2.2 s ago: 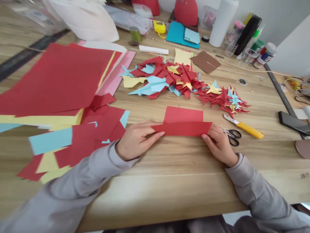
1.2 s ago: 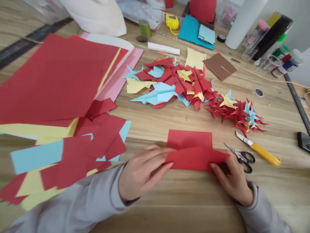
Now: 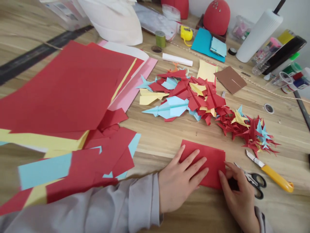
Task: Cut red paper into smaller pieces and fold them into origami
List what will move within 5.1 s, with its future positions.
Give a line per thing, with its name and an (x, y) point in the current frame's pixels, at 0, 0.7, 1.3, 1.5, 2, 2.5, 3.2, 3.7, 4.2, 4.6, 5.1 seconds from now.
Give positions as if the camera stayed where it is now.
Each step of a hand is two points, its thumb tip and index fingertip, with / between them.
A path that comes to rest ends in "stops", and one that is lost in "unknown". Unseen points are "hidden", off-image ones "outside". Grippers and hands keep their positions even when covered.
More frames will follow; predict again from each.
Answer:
left hand: (201, 185)/(209, 170) (202, 193)/(209, 175) (202, 192)/(208, 174) (201, 192)/(208, 177) (202, 192)/(208, 174) (198, 191)/(207, 177) (200, 189)/(206, 175) (200, 189)/(204, 173) (198, 188)/(204, 174) (198, 188)/(203, 174) (197, 190)/(202, 175)
right hand: (222, 173)/(224, 165) (224, 174)/(221, 170) (223, 175)/(220, 173) (223, 174)/(220, 173) (223, 175)/(220, 173) (223, 175)/(220, 174) (225, 174)/(222, 173) (224, 175)/(221, 172) (224, 174)/(221, 173) (224, 174)/(221, 172) (224, 175)/(220, 168)

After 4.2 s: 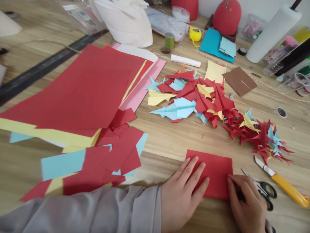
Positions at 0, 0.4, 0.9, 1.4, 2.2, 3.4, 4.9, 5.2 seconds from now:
small red paper sheet: (210, 174) (210, 174) (206, 173) (206, 173) (205, 173) (205, 173) (207, 167) (206, 166)
left hand: (202, 193)/(209, 179) (203, 193)/(208, 178) (202, 195)/(207, 179) (201, 195)/(206, 180) (201, 195)/(207, 179) (205, 194)/(205, 176) (209, 179)/(214, 166) (208, 177)/(216, 169)
right hand: (231, 181)/(227, 179) (230, 180)/(227, 178) (231, 181)/(226, 173) (230, 181)/(226, 172) (230, 181)/(225, 173) (221, 182)/(222, 174) (218, 180)/(222, 174) (219, 180)/(221, 172)

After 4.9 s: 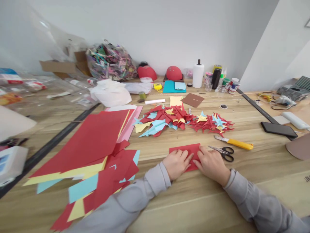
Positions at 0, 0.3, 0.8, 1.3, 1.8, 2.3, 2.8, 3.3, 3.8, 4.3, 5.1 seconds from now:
small red paper sheet: (186, 156) (186, 156) (187, 156) (188, 157) (187, 157) (186, 156) (185, 155) (186, 155) (184, 156) (185, 153) (191, 151)
left hand: (191, 164)/(192, 154) (191, 163)/(195, 156) (191, 171)/(199, 156) (191, 171)/(198, 156) (192, 171)/(198, 156) (191, 171)/(197, 157) (189, 175)/(197, 167) (191, 190)/(199, 169) (202, 192)/(203, 168) (195, 196)/(198, 168) (188, 187)/(187, 168)
right hand: (195, 160)/(199, 157) (196, 159)/(198, 155) (196, 159)/(198, 155) (196, 158)/(198, 155) (193, 161)/(196, 153) (192, 159)/(197, 153) (191, 158)/(198, 155) (192, 158)/(198, 156) (195, 152)/(199, 155) (195, 156)/(199, 155) (187, 186)/(188, 171)

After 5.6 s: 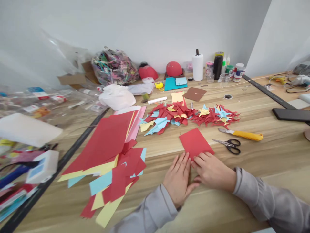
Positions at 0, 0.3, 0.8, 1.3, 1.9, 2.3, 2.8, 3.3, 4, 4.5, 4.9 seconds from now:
left hand: (199, 185)/(192, 159) (199, 182)/(191, 156) (198, 169)/(188, 146) (194, 159)/(186, 140) (191, 156)/(186, 142) (198, 169)/(188, 152) (199, 161)/(184, 142) (184, 149)/(183, 137) (187, 146)/(187, 137) stops
right hand: (193, 181)/(193, 166) (193, 179)/(193, 167) (192, 184)/(194, 169) (193, 184)/(190, 164) (193, 184)/(191, 165) (192, 184)/(193, 167) (194, 185)/(196, 171) (193, 182)/(190, 164) (185, 150)/(185, 143) (185, 151)/(187, 145) (191, 171)/(193, 161)

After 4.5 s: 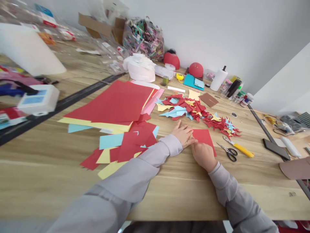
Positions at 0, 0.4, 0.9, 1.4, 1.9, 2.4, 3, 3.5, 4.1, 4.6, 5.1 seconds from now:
small red paper sheet: (204, 141) (204, 143) (203, 142) (203, 142) (203, 142) (203, 142) (201, 143) (196, 136) (196, 135) (193, 137) (195, 138)
left hand: (196, 140)/(194, 132) (196, 139)/(194, 132) (197, 146)/(194, 133) (203, 163)/(199, 151) (203, 166)/(198, 152) (194, 145)/(195, 140) (192, 141)/(192, 136) (193, 148)/(192, 144) (189, 140)/(188, 141) (194, 144)/(193, 143) (194, 146)/(193, 143)
right hand: (192, 144)/(193, 140) (194, 162)/(195, 155) (201, 150)/(197, 145) (199, 146)/(195, 139) (196, 135)/(194, 129) (201, 150)/(194, 143) (199, 152)/(196, 147) (196, 152)/(193, 145) (202, 147)/(200, 145) (203, 146)/(198, 145) (203, 147)/(198, 146)

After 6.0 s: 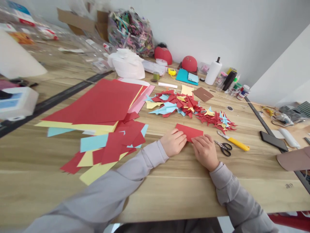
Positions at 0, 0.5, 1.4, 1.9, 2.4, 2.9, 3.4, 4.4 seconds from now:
yellow utility knife: (234, 141) (234, 141) (231, 140) (229, 138) (201, 151) (197, 155) (205, 150) (203, 148)
left hand: (185, 141)/(187, 141) (180, 135)/(182, 135) (173, 137)/(176, 136) (179, 145)/(181, 137) (181, 143)/(182, 137) (182, 142)/(182, 136) (181, 140)/(182, 134) (192, 139)/(190, 127)
right hand: (193, 143)/(189, 142) (200, 140)/(197, 141) (233, 143)/(232, 137) (230, 141)/(230, 136) (209, 155)/(201, 147) (204, 157)/(197, 153) (208, 152)/(204, 148) (204, 153)/(201, 147)

